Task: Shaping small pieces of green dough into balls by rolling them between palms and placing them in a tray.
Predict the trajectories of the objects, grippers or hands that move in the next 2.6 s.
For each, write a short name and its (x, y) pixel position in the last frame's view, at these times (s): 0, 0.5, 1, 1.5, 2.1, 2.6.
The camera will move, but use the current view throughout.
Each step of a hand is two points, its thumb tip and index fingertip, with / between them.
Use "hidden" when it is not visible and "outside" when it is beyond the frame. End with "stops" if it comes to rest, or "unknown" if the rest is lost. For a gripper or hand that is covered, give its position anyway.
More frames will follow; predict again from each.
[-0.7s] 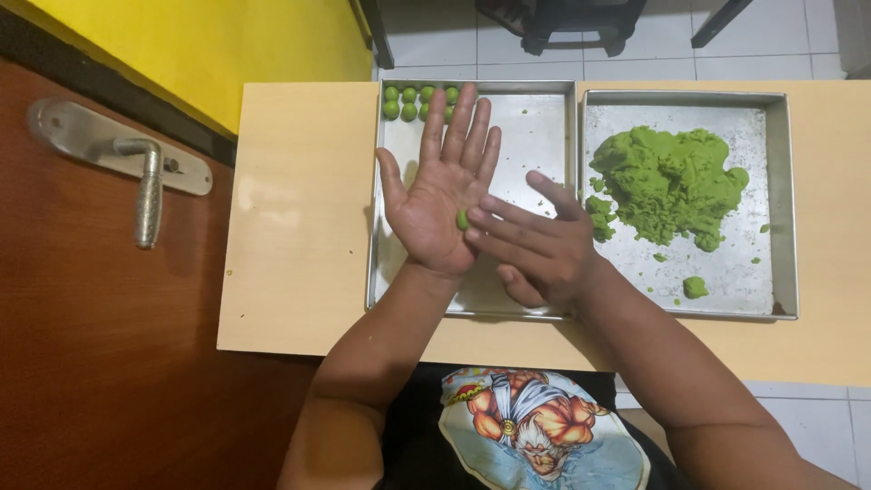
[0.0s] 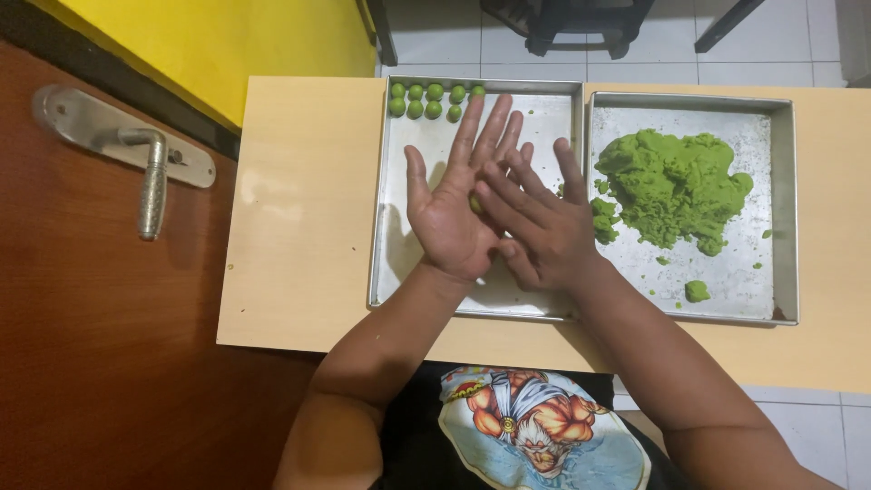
small green dough ball: (475, 204) (469, 209) (463, 215) (475, 213) (469, 217) (465, 220)
left hand: (408, 148)/(480, 95) (422, 150)/(490, 107) (382, 147)/(434, 89) (400, 144)/(472, 90) (413, 142)/(473, 98) (406, 144)/(467, 99)
right hand: (502, 242)/(478, 187) (484, 286)/(455, 228) (508, 260)/(469, 222) (522, 252)/(482, 212) (501, 299)/(455, 259) (506, 290)/(458, 253)

